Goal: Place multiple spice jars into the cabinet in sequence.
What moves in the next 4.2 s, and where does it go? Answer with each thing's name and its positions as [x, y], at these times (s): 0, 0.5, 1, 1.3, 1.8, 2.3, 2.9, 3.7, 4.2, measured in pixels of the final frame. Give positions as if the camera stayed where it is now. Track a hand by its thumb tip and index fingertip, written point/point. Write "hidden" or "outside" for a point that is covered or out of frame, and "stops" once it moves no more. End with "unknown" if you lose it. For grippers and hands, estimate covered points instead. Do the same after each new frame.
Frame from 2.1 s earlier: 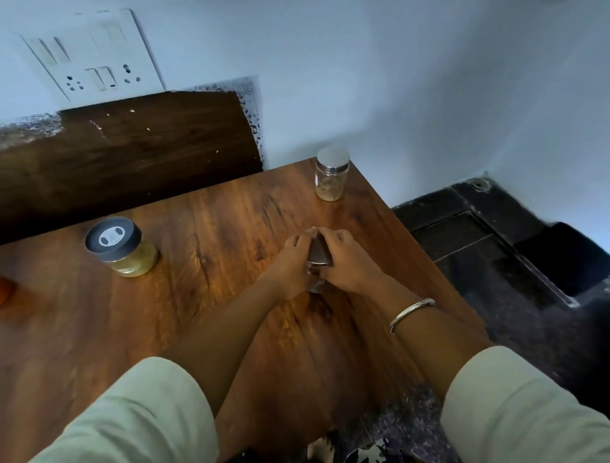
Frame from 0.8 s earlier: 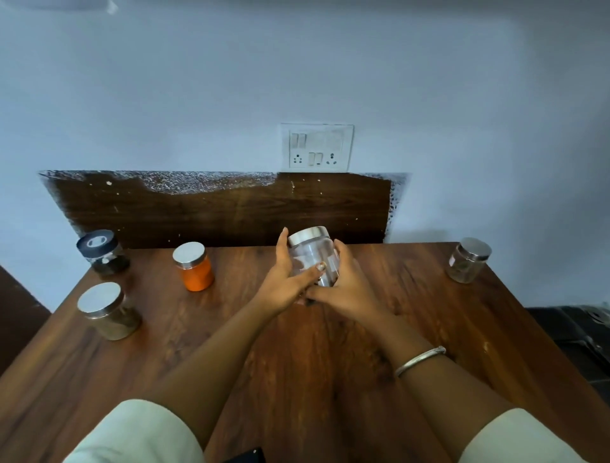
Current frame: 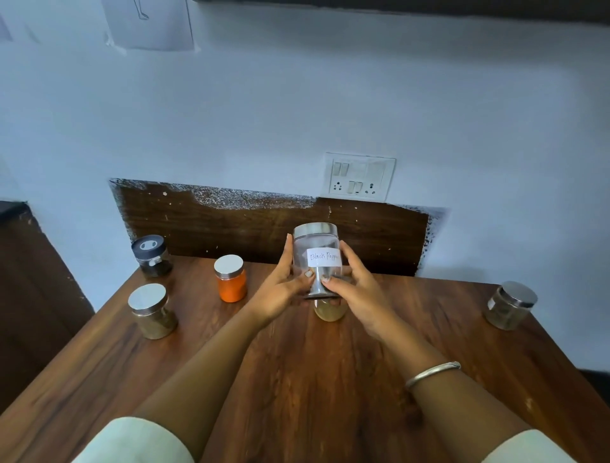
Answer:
black pepper jar with steel lid: [318, 261] [329, 242] [336, 217] [351, 138] outside outside outside outside outside
left hand: [313, 273]/[289, 233] [330, 263]/[300, 214] [333, 246]/[306, 182] [337, 175]/[321, 113] outside outside outside outside [351, 19]/outside
right hand: [318, 279]/[338, 241] [325, 271]/[350, 221] [336, 254]/[367, 188] [341, 187]/[384, 116] outside outside outside outside [352, 11]/outside

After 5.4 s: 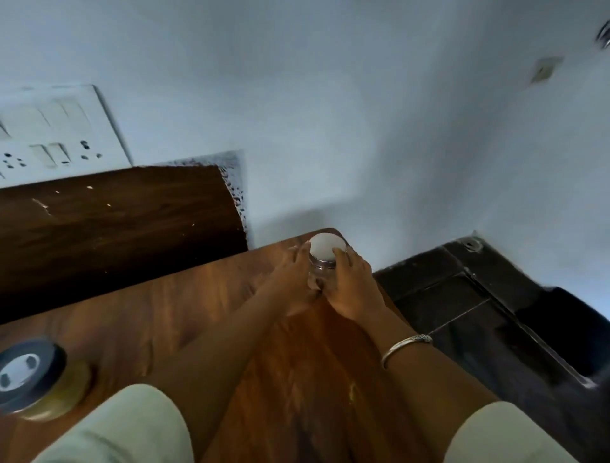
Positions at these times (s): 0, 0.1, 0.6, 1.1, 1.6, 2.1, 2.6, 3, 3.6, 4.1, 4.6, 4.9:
cinnamon jar with steel lid: [324, 260] [327, 257] [326, 255] [247, 265] outside hidden hidden hidden hidden hidden hidden hidden
left hand: [320, 283]/[308, 241] [327, 285]/[313, 236] [320, 277]/[310, 229] [263, 291]/[227, 224] outside outside outside unknown
right hand: [316, 275]/[333, 245] [318, 274]/[331, 240] [314, 274]/[333, 233] [228, 280]/[262, 232] outside/[12, 261] outside unknown

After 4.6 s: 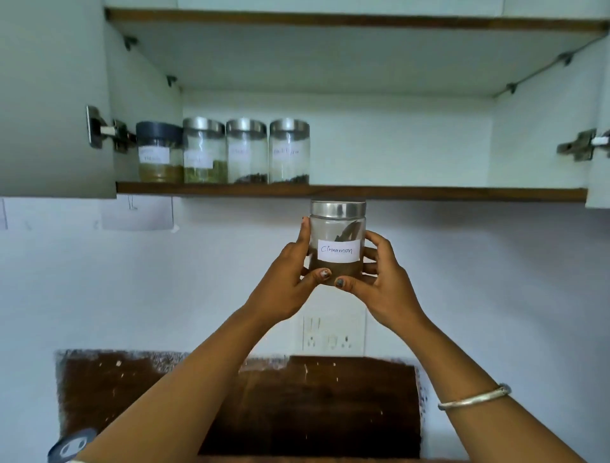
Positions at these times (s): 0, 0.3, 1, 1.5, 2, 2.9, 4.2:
cinnamon jar with steel lid: [336, 242] [347, 166] [336, 151] [332, 153] [331, 153] [328, 153] hidden
left hand: [334, 264]/[311, 211] [337, 190]/[320, 140] [326, 169]/[316, 158] [321, 173]/[316, 168] [320, 172]/[316, 167] [316, 274]/[316, 234] outside
right hand: [334, 276]/[358, 233] [340, 202]/[365, 160] [331, 174]/[355, 166] [335, 174]/[350, 179] [336, 178]/[354, 176] [311, 283]/[316, 231] outside

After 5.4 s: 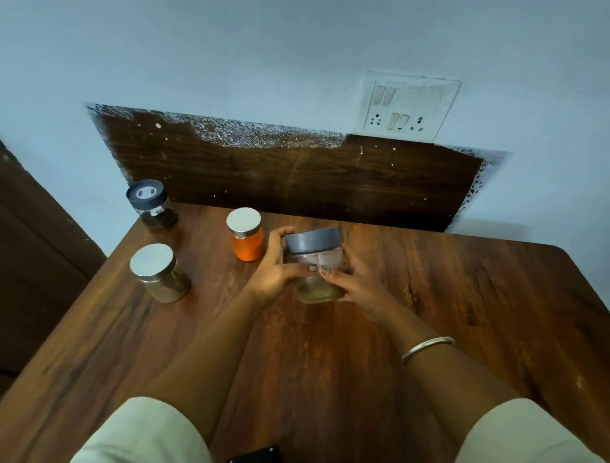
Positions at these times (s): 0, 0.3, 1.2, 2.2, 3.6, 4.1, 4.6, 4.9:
coriander powder jar with grey lid: [316, 264] [307, 263] [323, 259] [365, 238] hidden outside outside outside
left hand: [313, 269]/[298, 230] [295, 266]/[280, 221] [319, 260]/[307, 214] [350, 277]/[319, 205] unknown
right hand: [317, 271]/[324, 243] [290, 275]/[324, 236] [319, 278]/[333, 238] [353, 270]/[393, 203] unknown

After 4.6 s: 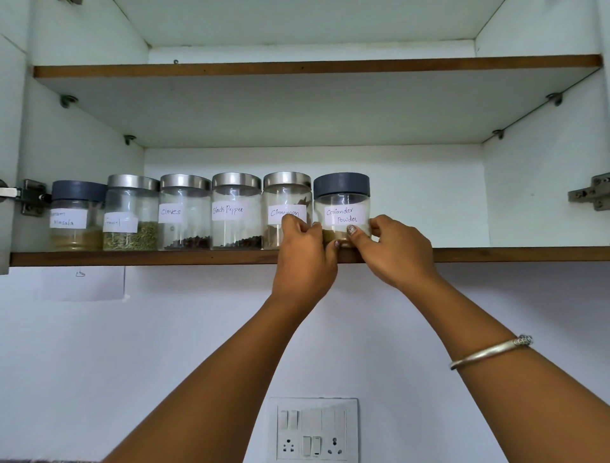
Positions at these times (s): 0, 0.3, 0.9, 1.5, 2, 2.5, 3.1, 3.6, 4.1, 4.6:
coriander powder jar with grey lid: [342, 210] [340, 211] [342, 226] stops
left hand: [333, 236]/[320, 238] [331, 237]/[320, 243] [264, 345]/[273, 272] outside outside outside outside outside outside outside
right hand: [350, 226]/[366, 228] [350, 227]/[369, 226] [260, 327]/[284, 257] outside outside outside outside outside outside outside

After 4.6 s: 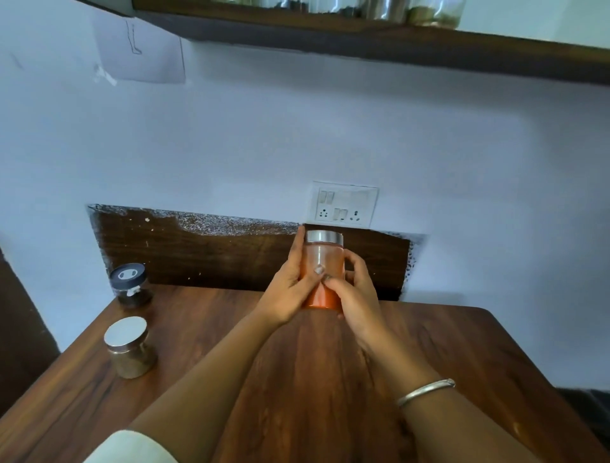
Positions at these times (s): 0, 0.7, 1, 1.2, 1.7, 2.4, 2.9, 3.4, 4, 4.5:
red chilli powder jar with steel lid: [323, 269] [336, 271] [333, 268] [335, 265] [335, 268] [347, 265] [419, 214] [539, 80] outside outside
left hand: [324, 264]/[303, 221] [328, 270]/[314, 241] [327, 268]/[299, 229] [321, 265]/[305, 228] [339, 309]/[305, 237] [349, 303]/[317, 231] [419, 243]/[388, 170] [522, 129]/[508, 33] [529, 18]/outside [492, 25]/outside
right hand: [319, 271]/[338, 247] [328, 293]/[352, 248] [331, 292]/[353, 241] [333, 295]/[354, 240] [341, 285]/[360, 238] [353, 303]/[379, 232] [409, 249]/[458, 186] [519, 124]/[599, 44] [518, 25]/outside [488, 27]/[514, 2]

